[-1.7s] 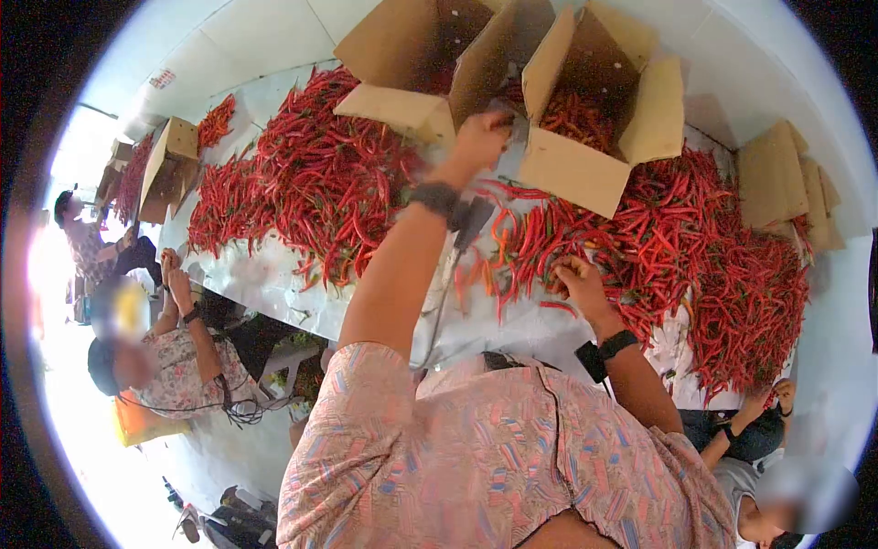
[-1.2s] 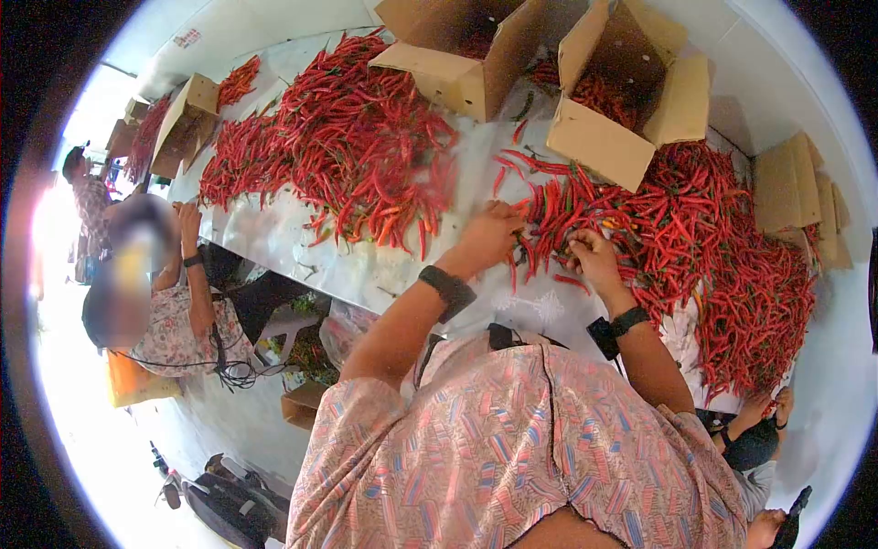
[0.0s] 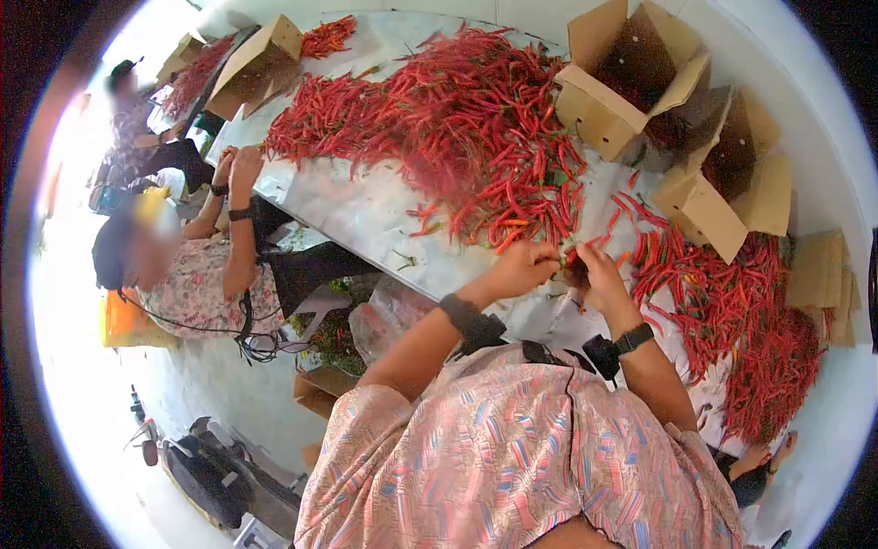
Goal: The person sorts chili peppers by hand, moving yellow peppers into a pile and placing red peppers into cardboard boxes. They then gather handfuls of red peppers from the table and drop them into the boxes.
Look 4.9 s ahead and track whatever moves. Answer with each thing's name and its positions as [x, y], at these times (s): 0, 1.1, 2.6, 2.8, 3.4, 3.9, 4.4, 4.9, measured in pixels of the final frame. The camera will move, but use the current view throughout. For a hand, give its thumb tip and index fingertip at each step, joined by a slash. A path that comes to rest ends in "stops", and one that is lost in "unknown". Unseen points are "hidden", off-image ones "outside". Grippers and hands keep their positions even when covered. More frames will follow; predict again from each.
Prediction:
bunch of orange-red chilies: [573, 268] [586, 257] [565, 251] [561, 251] [570, 250] [563, 220] [540, 224] [512, 219]
left hand: [556, 266]/[555, 267] [422, 226]/[427, 219] [534, 230]/[531, 233] [552, 229]/[551, 230] [523, 229]/[527, 221] [532, 194]/[533, 203] [538, 204]/[540, 214] [514, 194]/[524, 210]
right hand: [579, 247]/[567, 250] [582, 250]/[577, 245] [558, 238]/[554, 240] [549, 239]/[543, 239] [567, 235]/[567, 245] [560, 210]/[552, 217] [541, 216]/[536, 228] [593, 224]/[589, 209]

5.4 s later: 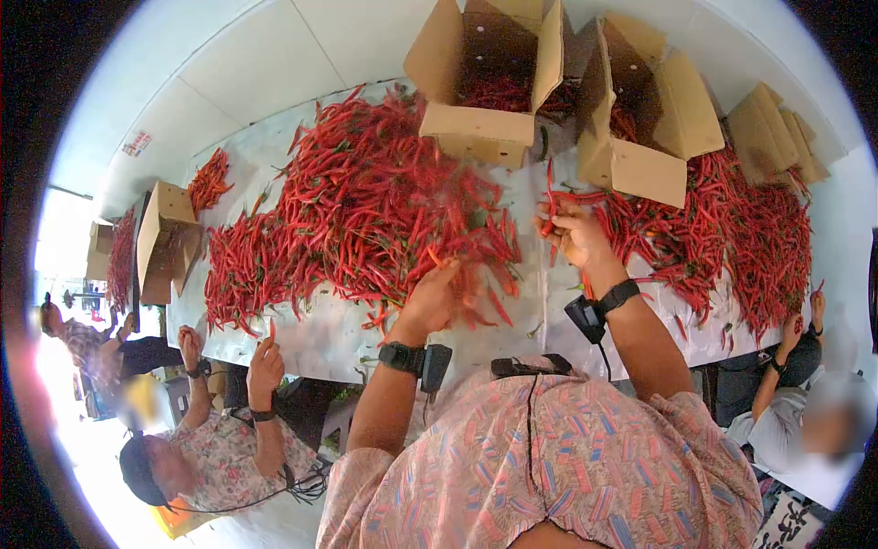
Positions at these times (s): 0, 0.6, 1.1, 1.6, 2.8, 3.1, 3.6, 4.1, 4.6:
open cardboard box of red chilies: [488, 86] [488, 86] [488, 86] [488, 86] [510, 81] [505, 103] stops
bunch of orange-red chilies: [464, 281] [482, 272] [488, 266] [492, 265] [480, 267] [460, 259] [491, 262] [490, 274] [508, 295]
single red chili: [550, 173] [555, 166] [549, 162] [553, 139] hidden hidden hidden hidden hidden
left hand: [456, 261]/[475, 263] [465, 250]/[486, 253] [477, 242]/[497, 250] [481, 246]/[500, 252] [470, 248]/[490, 257] [427, 232]/[465, 235] [480, 246]/[504, 249] [465, 283]/[476, 266] [435, 318]/[426, 313]
right hand: [553, 215]/[547, 199] [554, 181]/[547, 170] [549, 172]/[546, 164] [560, 153]/[557, 144] [519, 149]/[522, 114] [525, 155]/[526, 131] [487, 254]/[484, 248] [488, 251]/[476, 252] [494, 282]/[492, 289]

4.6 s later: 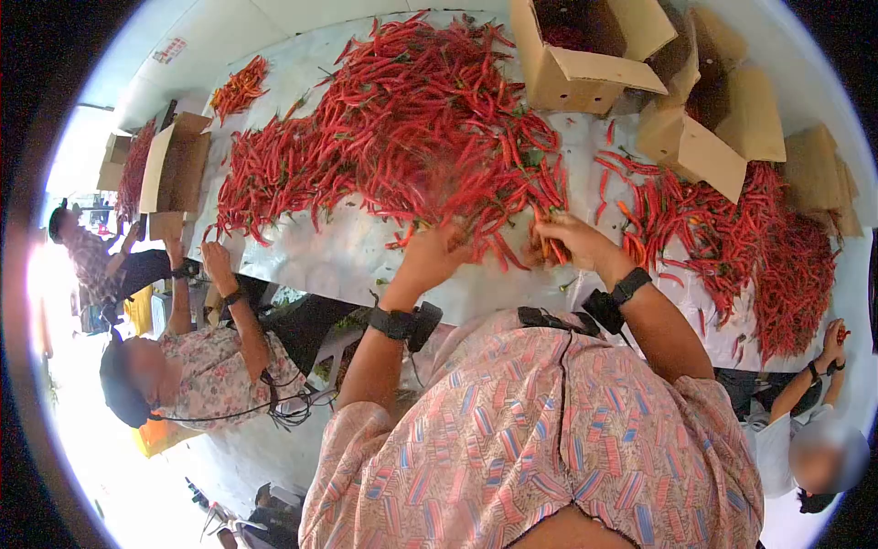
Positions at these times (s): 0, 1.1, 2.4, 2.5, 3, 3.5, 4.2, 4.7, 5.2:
bunch of orange-red chilies: [549, 242] [554, 235] [561, 231] stops
left hand: [469, 249]/[459, 243] [523, 227]/[527, 222] [507, 233]/[502, 223] [507, 224]/[501, 215] [529, 178]/[534, 169] [493, 159]/[495, 152] [494, 162]/[497, 152] [550, 203]/[547, 197] [411, 158]/[409, 139]
right hand: [537, 225]/[533, 232] [545, 222]/[538, 222] [560, 202]/[548, 216] [562, 200]/[547, 212] [558, 204]/[549, 208] [558, 210]/[552, 211] [567, 201]/[546, 203] [569, 200]/[549, 200] [559, 209]/[550, 209]

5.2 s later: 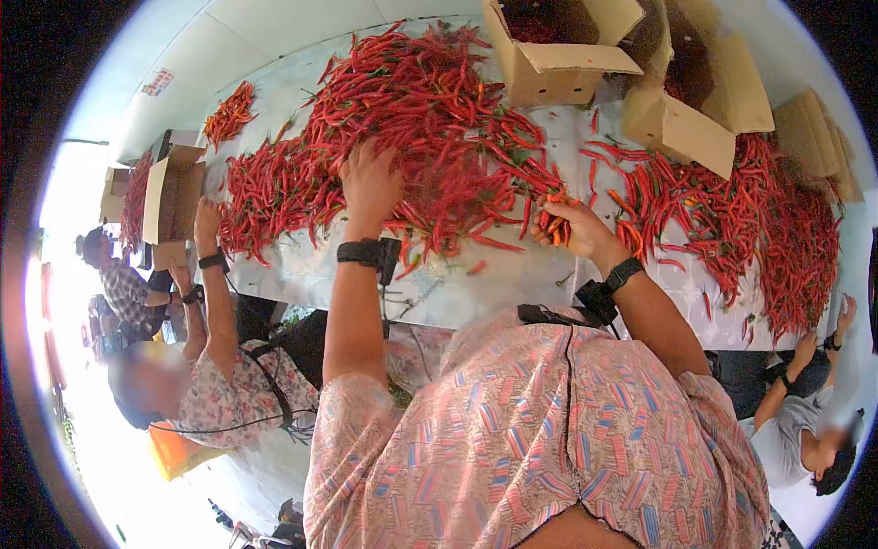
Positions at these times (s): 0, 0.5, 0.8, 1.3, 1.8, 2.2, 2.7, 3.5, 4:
left hand: [397, 169]/[393, 149] [415, 203]/[419, 176] [477, 227]/[487, 200] [409, 213]/[413, 194] [188, 14]/outside unknown

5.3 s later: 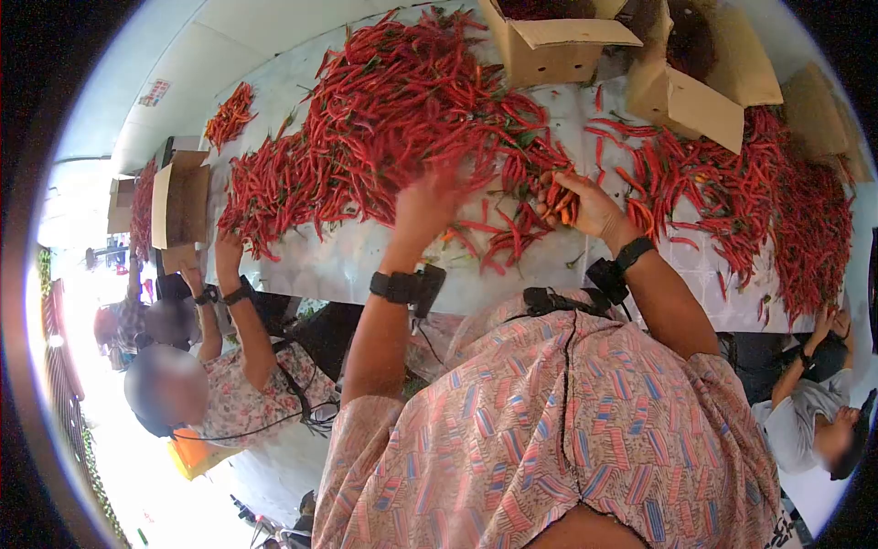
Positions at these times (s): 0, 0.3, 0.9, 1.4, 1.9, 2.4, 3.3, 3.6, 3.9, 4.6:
left hand: [454, 190]/[444, 180] [518, 218]/[508, 213] [521, 225]/[516, 217] [502, 180]/[507, 182] [546, 197]/[542, 192] [516, 168]/[511, 156] [452, 139]/[450, 136] [456, 143]/[449, 138] [467, 154]/[459, 148] [524, 187]/[528, 187]

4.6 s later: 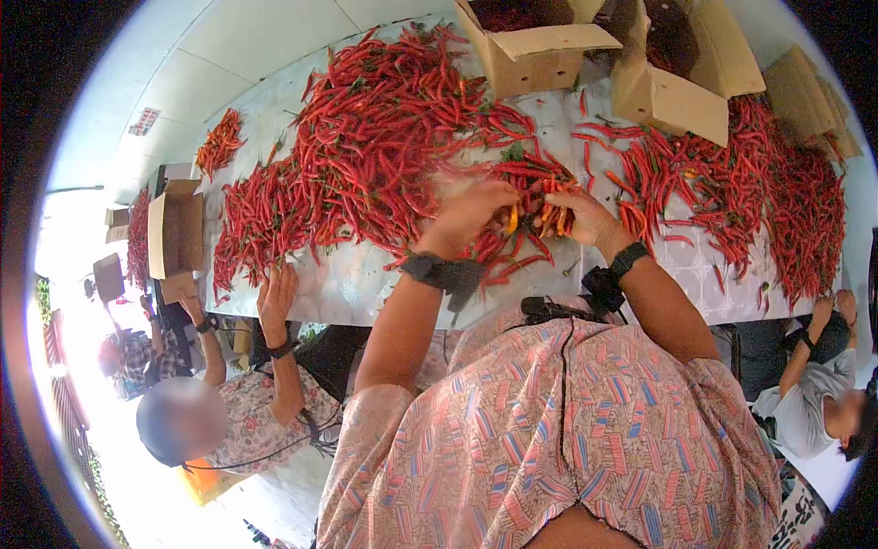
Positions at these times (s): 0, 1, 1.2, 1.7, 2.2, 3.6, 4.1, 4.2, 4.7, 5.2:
single yellow chili: [513, 220] [539, 210] [528, 194] [537, 180] [707, 46] hidden hidden hidden hidden hidden
left hand: [516, 200]/[519, 199] [542, 185]/[541, 191] [524, 175]/[529, 181] [538, 180]/[543, 177] [671, 30]/[661, 8] [490, 196]/[488, 173] [437, 201]/[425, 172] [435, 215]/[429, 190] [424, 236]/[420, 217] [464, 197]/[456, 192]

